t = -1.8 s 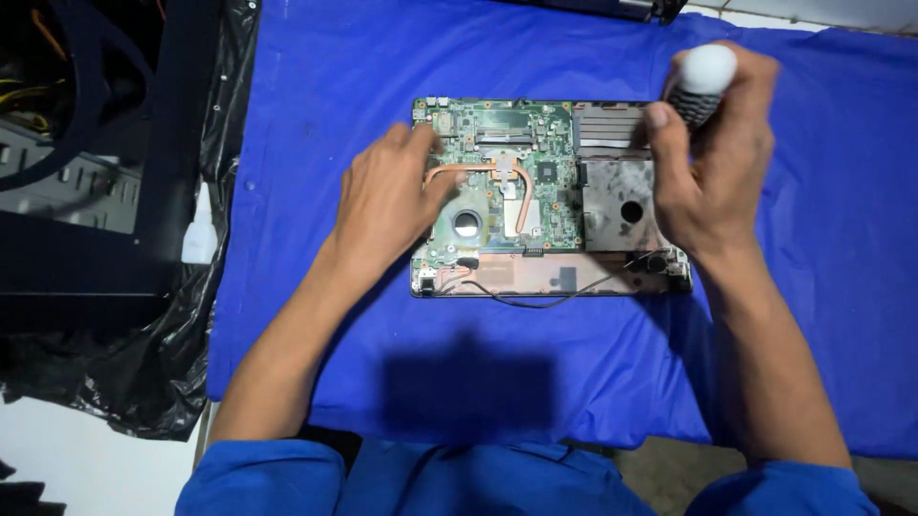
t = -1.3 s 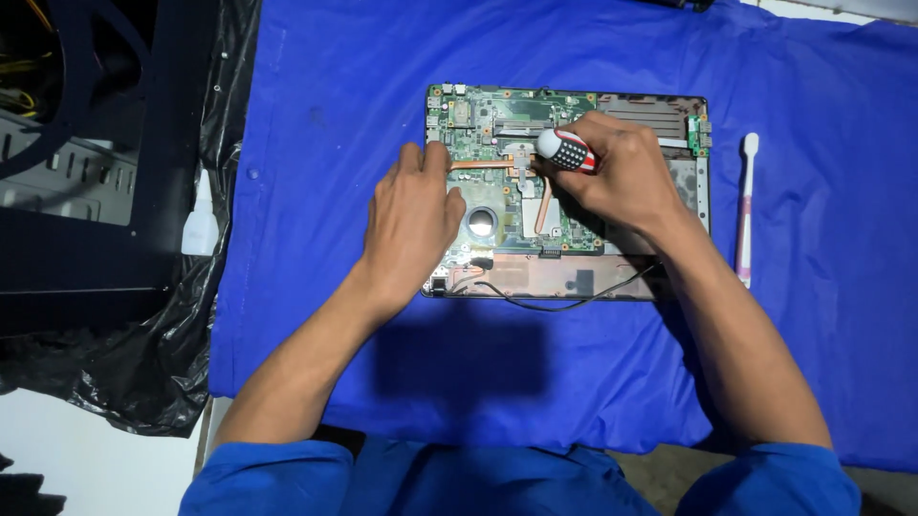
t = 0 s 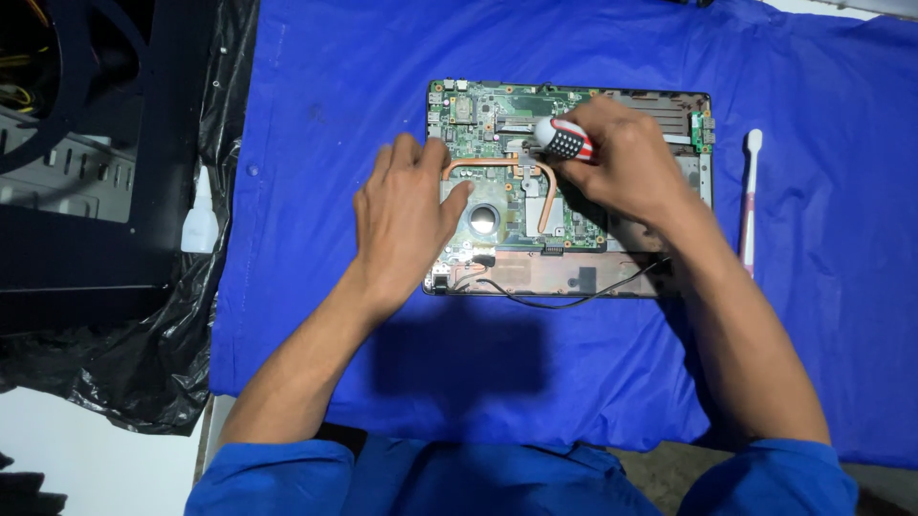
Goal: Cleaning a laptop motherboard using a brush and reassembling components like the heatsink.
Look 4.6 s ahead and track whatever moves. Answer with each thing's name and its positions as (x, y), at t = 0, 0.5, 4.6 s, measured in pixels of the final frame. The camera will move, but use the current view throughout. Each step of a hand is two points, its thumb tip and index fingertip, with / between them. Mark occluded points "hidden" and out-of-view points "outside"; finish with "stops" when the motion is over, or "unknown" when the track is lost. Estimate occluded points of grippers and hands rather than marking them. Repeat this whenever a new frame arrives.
red, white and black screwdriver: (564, 142) (610, 65) (542, 68)
left hand: (463, 188)/(444, 167) (499, 158)/(499, 138) (542, 83)/(547, 35)
right hand: (564, 163)/(559, 130) (591, 56)/(675, 3) (572, 4)/(584, 25)

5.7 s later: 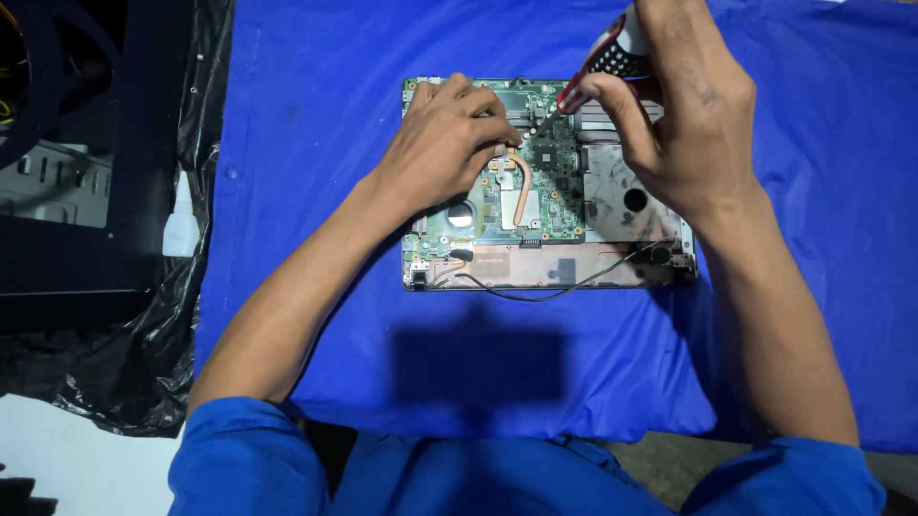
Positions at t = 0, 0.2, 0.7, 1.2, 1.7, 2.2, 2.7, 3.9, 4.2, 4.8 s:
red, white and black screwdriver: (585, 83) (580, 88) (574, 88) (554, 94) (530, 105) (589, 93) (573, 91) (557, 89) (545, 94) (540, 96)
left hand: (504, 149)/(515, 141) (504, 150)/(516, 137) (502, 150)/(515, 140) (502, 151)/(510, 138) (502, 138)/(500, 141) (462, 186)/(499, 160) (505, 212)/(513, 161) (502, 212)/(514, 161) (502, 211)/(514, 160) (501, 196)/(507, 151)
right hand: (589, 68)/outside (580, 84)/outside (572, 84)/outside (551, 94)/(545, 21) (551, 106)/(497, 43) (601, 69)/(627, 5) (570, 72)/(599, 5) (579, 65)/(565, 6) (579, 59)/outside (532, 56)/(553, 21)

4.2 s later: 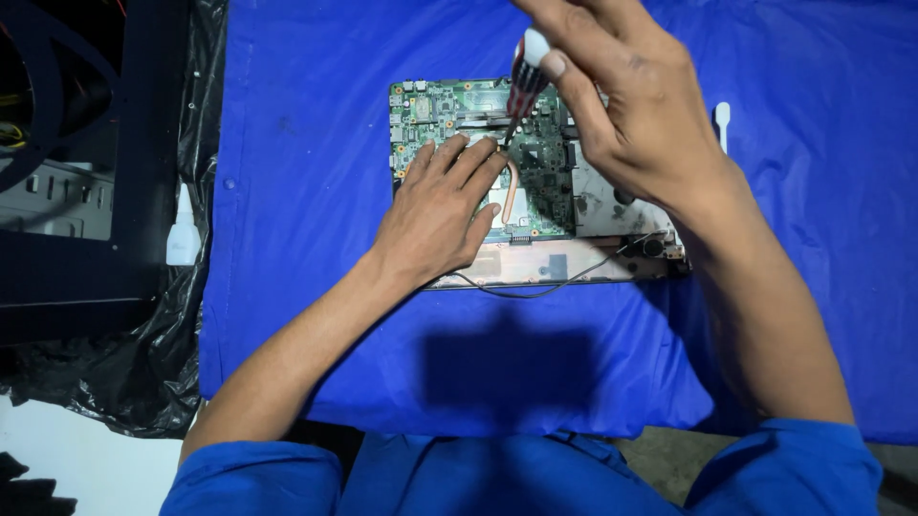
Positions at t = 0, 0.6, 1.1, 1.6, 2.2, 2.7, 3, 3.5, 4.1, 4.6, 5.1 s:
red, white and black screwdriver: (522, 89) (520, 91) (525, 73) (525, 78) (523, 71) (528, 72) (524, 71) (532, 71) (532, 66) (545, 82) (526, 116)
left hand: (493, 209)/(503, 157) (491, 193)/(497, 147) (516, 90)/(537, 65) (511, 83)/(530, 47) (513, 96)/(529, 79) (532, 102)/(536, 74) (526, 102)/(535, 57) (536, 113)/(526, 56) (528, 101)/(521, 62) (479, 140)/(483, 132) (479, 173)/(485, 157)
right hand: (554, 52)/outside (508, 50)/(527, 13) (549, 34)/outside (537, 18)/outside (535, 21)/(546, 31) (557, 9)/(556, 45) (552, 29)/(539, 10) (542, 17)/(558, 33) (542, 58)/(541, 7) (530, 67)/(550, 35) (513, 104)/(542, 8)

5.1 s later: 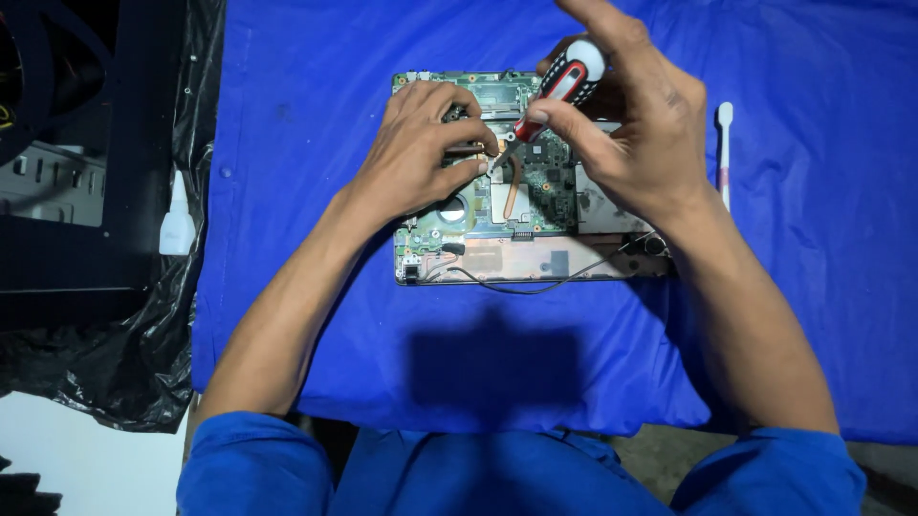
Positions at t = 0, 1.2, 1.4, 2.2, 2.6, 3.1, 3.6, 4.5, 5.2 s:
red, white and black screwdriver: (542, 109) (532, 118) (533, 116) (517, 136) (516, 132) (517, 125) (500, 104) (511, 111) (494, 97)
left hand: (486, 166)/(493, 150) (471, 170)/(490, 151) (471, 169)/(488, 153) (479, 176)/(488, 149) (481, 172)/(492, 152) (481, 177)/(491, 146) (528, 125)/(504, 61) (515, 76)/(542, 48) (500, 62)/(496, 20)
right hand: (529, 97)/(565, 1) (508, 113)/(541, 21) (511, 109)/(545, 21) (521, 126)/(504, 58) (522, 115)/(511, 51) (482, 117)/(495, 67) (542, 112)/(547, 45) (509, 235)/(513, 205) (510, 234)/(509, 208)

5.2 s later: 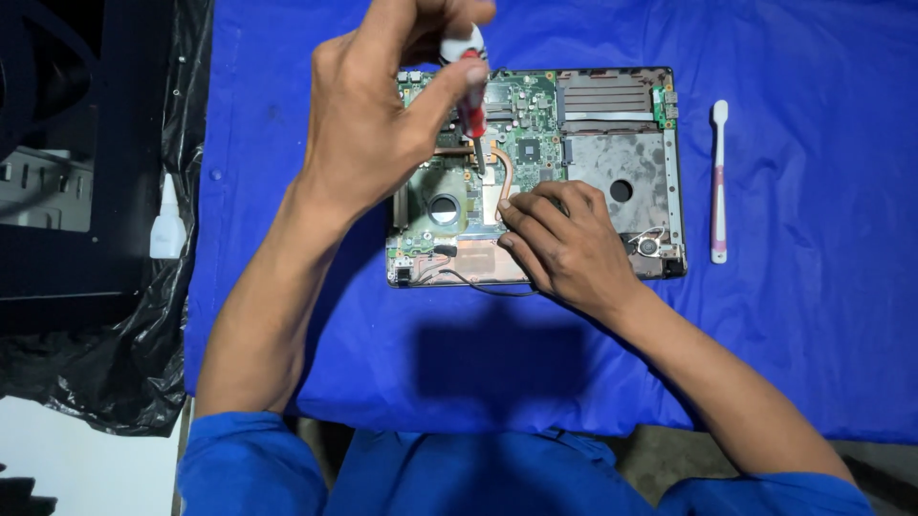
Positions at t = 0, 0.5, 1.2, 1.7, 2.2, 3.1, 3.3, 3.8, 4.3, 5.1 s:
red, white and black screwdriver: (472, 97) (454, 107) (498, 110) (458, 105) (452, 114) (460, 122) (460, 120) (445, 126) (445, 136) (541, 67)
left hand: (477, 58)/(470, 12) (449, 67)/(489, 36) (509, 92)/(501, 60) (485, 76)/(480, 57) (477, 71)/(482, 50) (516, 96)/(503, 51) (483, 79)/(490, 63) (467, 89)/(487, 60) (462, 118)/(500, 97) (485, 155)/(493, 137)
right hand: (500, 235)/(499, 207) (502, 232)/(499, 206) (506, 231)/(501, 206) (504, 232)/(497, 208) (501, 236)/(495, 209) (498, 233)/(496, 212) (499, 232)/(496, 211) (499, 234)/(496, 213) (514, 199)/(533, 146) (553, 52)/outside

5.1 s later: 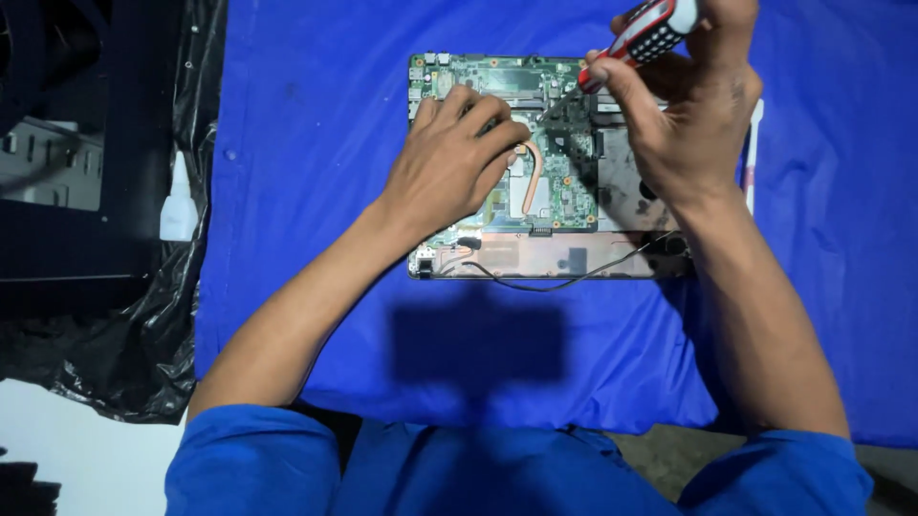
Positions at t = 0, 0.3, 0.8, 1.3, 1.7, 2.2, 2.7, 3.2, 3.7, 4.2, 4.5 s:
red, white and black screwdriver: (610, 62) (600, 68) (592, 62) (581, 60) (588, 60) (800, 17) (807, 124) (807, 183) stops
white and pink toothbrush: (752, 172) (752, 172) (752, 172) (752, 172) (752, 172) (752, 172) (752, 172) (736, 123) (578, 152) (581, 169) (573, 169)
open laptop chassis with green motherboard: (559, 168) (559, 168) (559, 168) (559, 168) (559, 168) (559, 168) (573, 171) (557, 141) (547, 144) (545, 144) (546, 136)
left hand: (513, 152)/(523, 135) (507, 153)/(522, 129) (505, 152)/(522, 128) (507, 152)/(524, 127) (507, 154)/(523, 128) (489, 133)/(494, 107) (449, 160)/(420, 116) (430, 112)/(409, 85) (430, 120)/(405, 86) (427, 117)/(404, 89) (427, 113)/(404, 87)
right hand: (595, 52)/outside (584, 53)/outside (621, 18)/(619, 36) (607, 22)/(605, 18) (597, 14)/(633, 30) (763, 4)/(783, 34) (785, 128)/(797, 108) (700, 149)/(700, 124) (603, 172)/(579, 158) (585, 179)/(606, 171) (566, 185)/(590, 178)

